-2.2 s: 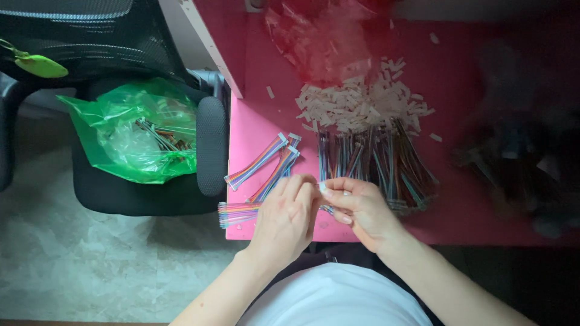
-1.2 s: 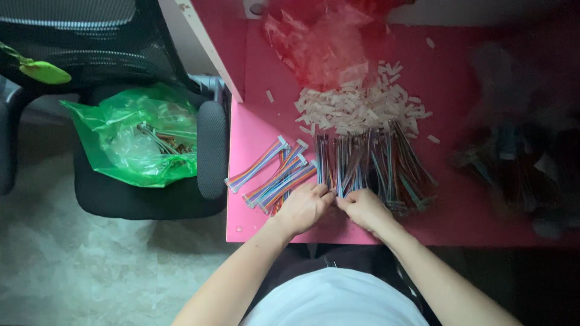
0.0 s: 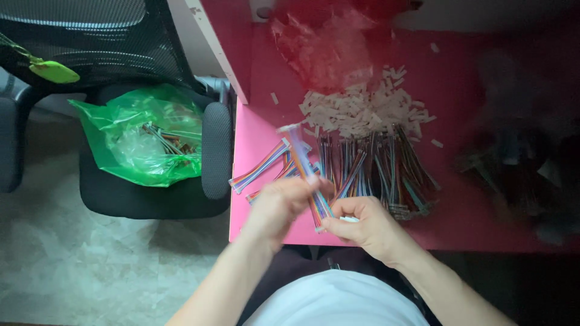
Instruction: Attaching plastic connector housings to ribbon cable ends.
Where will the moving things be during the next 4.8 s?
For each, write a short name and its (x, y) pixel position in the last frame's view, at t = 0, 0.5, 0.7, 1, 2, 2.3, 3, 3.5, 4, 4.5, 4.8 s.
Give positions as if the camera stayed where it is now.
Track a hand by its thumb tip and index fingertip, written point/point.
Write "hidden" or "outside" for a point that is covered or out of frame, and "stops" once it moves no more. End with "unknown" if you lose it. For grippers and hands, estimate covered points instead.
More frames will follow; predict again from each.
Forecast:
rainbow ribbon cable: (307, 177) (316, 221) (314, 221) (312, 224) (307, 233) (290, 224) (299, 238) (285, 243) (284, 242) stops
white plastic connector housing: hidden hidden hidden hidden hidden (342, 196) (338, 208) (338, 216) (338, 218) (337, 218) (333, 216)
left hand: (312, 181)/(325, 187) (337, 196)/(343, 200) (331, 193)/(340, 196) (332, 195)/(339, 198) (330, 194)/(338, 204) (315, 190)/(325, 194) (328, 214)/(334, 218) (321, 227)/(324, 233) (321, 225)/(324, 233) (322, 227)/(323, 234) (322, 226)/(320, 235)
right hand: (324, 223)/(331, 234) (354, 162)/(324, 184) (348, 166)/(341, 189) (345, 170)/(326, 188) (339, 173)/(324, 186) (344, 193)/(329, 173) (345, 212)/(330, 204) (347, 215)/(335, 214) (348, 214)/(331, 213) (348, 214)/(333, 210) (341, 216)/(331, 212)

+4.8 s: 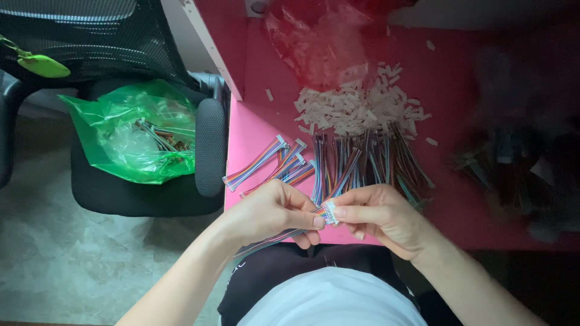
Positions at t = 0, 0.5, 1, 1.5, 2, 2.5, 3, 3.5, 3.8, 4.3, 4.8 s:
rainbow ribbon cable: (279, 235) (280, 236) (280, 235) (280, 236) (280, 239) (275, 230) (273, 219) (277, 220) (282, 187) (290, 183) (290, 183)
rainbow ribbon cable: (344, 177) (344, 177) (344, 177) (344, 177) (344, 177) (344, 177) (344, 177) (344, 177) (344, 177) (353, 171) (316, 169)
white plastic connector housing: (332, 212) (330, 211) (328, 212) (332, 216) (326, 216) (324, 210) (322, 202) (327, 202) hidden hidden hidden
left hand: (320, 222)/(318, 231) (327, 221)/(322, 230) (319, 217)/(314, 233) (323, 221)/(315, 235) (322, 218)/(323, 234) (316, 211)/(312, 228) (317, 209)/(303, 220) (317, 206)/(311, 214) (300, 163)/(297, 154) (334, 213)/(332, 204) (333, 212)/(343, 205)
right hand: (339, 212)/(329, 208) (333, 212)/(327, 212) (331, 215)/(325, 214) (338, 216)/(330, 216) (331, 218)/(325, 217) (327, 214)/(322, 214) (326, 205)/(321, 205) (331, 204)/(324, 204) (378, 166)/(370, 176) (344, 207)/(346, 224) (338, 220)/(333, 228)

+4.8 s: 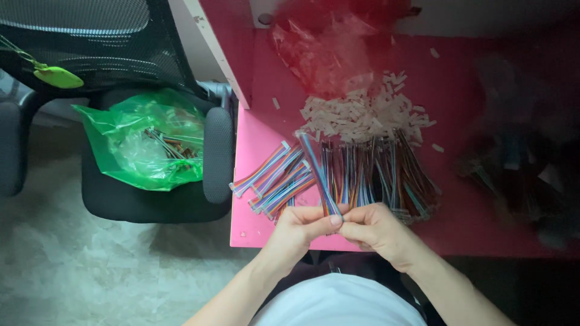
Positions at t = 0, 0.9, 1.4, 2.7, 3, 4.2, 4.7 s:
rainbow ribbon cable: (320, 180) (312, 234) (312, 232) (314, 238) (292, 229) (285, 257) (284, 256)
white plastic connector housing: hidden hidden hidden hidden (350, 192) (346, 226) (341, 228)
left hand: (335, 221)/(345, 213) (338, 206)/(346, 204) (336, 203)/(344, 204) (336, 199)/(345, 205) (321, 189)/(329, 193) (325, 239)/(330, 246) (324, 237)/(329, 243)
right hand: (340, 229)/(336, 236) (351, 176)/(347, 197) (358, 177)/(364, 211) (337, 170)/(325, 180) (358, 168)/(328, 167) (350, 220)/(336, 218) (350, 223)/(331, 217)

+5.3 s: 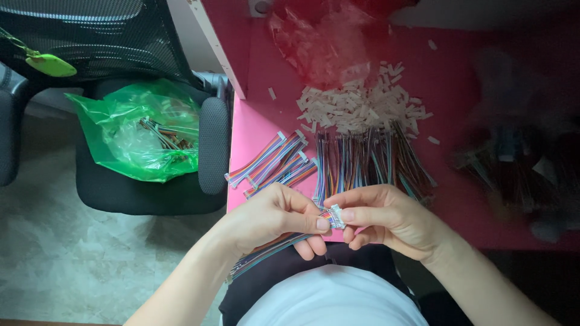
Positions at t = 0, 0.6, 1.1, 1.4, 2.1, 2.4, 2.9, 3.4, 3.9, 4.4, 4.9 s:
rainbow ribbon cable: (279, 243) (277, 242) (267, 233) (274, 228) (276, 227) (277, 226) (284, 190) (288, 181) stops
rainbow ribbon cable: hidden hidden hidden hidden hidden hidden (323, 172) (323, 172) (323, 168) (328, 168) (335, 155)
white plastic connector housing: (338, 216) (330, 219) (328, 223) (330, 211) (326, 209) (325, 213) (305, 158) hidden hidden hidden hidden
left hand: (323, 224)/(326, 232) (326, 228)/(323, 235) (319, 224)/(310, 239) (326, 218)/(318, 232) (325, 218)/(314, 227) (319, 223)/(305, 225) (297, 173)/(290, 179) (273, 235)/(274, 229) (323, 198)/(316, 197) (333, 197)/(328, 200) (344, 201)/(354, 200)
right hand: (347, 213)/(328, 204) (334, 222)/(326, 216) (330, 224)/(324, 220) (335, 210)/(328, 206) (330, 208)/(327, 206) (331, 211)/(325, 206) (364, 178)/(359, 174) (337, 212)/(329, 223) (349, 200)/(343, 213) (339, 206)/(340, 220) (350, 208)/(343, 221)

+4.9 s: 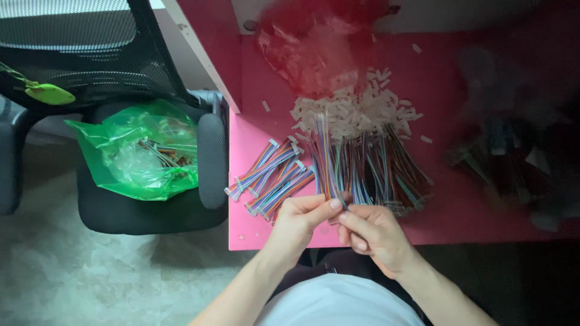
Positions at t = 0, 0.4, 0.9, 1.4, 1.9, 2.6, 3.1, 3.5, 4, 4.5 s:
rainbow ribbon cable: (326, 163) (312, 178) (307, 219) (310, 237) (310, 242) (310, 246) (300, 238) (290, 245) (292, 250) (281, 261)
white plastic connector housing: hidden hidden hidden hidden hidden hidden hidden (336, 210) (339, 216) (333, 228)
left hand: (337, 208)/(347, 206) (305, 170)/(317, 167) (310, 170)/(322, 170) (338, 203)/(344, 207) (334, 207)/(345, 209) (331, 202)/(341, 207) (323, 195)/(331, 204) (315, 206)/(326, 210) (320, 219)/(332, 222) (321, 240)/(323, 250)
right hand: (344, 214)/(339, 227) (332, 220)/(332, 234) (349, 203)/(330, 208) (340, 178)/(335, 193) (344, 176)/(335, 196) (340, 177)/(321, 195) (354, 173)/(335, 168) (342, 201)/(330, 185) (341, 222)/(316, 208) (343, 226)/(333, 223)

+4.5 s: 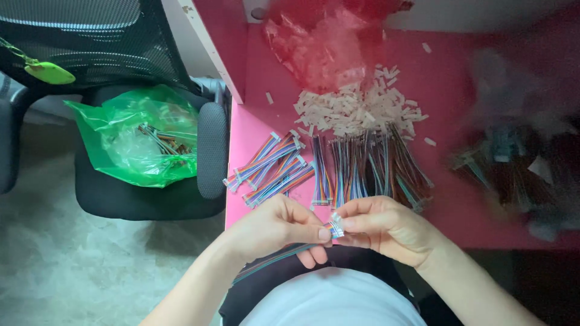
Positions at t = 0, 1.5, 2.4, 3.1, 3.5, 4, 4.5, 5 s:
rainbow ribbon cable: (285, 254) (280, 249) (274, 236) (274, 238) (287, 233) (282, 233) stops
white plastic connector housing: (337, 224) (333, 224) (329, 217) (327, 217) (340, 211) (334, 213) (331, 214) (326, 217)
left hand: (326, 235)/(327, 245) (331, 236)/(325, 247) (329, 225)/(320, 240) (319, 221)/(309, 225) (334, 260)/(334, 248) (322, 243)/(311, 240) (326, 234)/(315, 234) (320, 233)/(317, 229)
right hand: (348, 222)/(338, 218) (340, 224)/(333, 220) (334, 219)/(328, 216) (332, 217)/(328, 215) (348, 208)/(342, 205) (346, 210)/(336, 210) (338, 212)/(332, 213) (333, 217)/(326, 215)

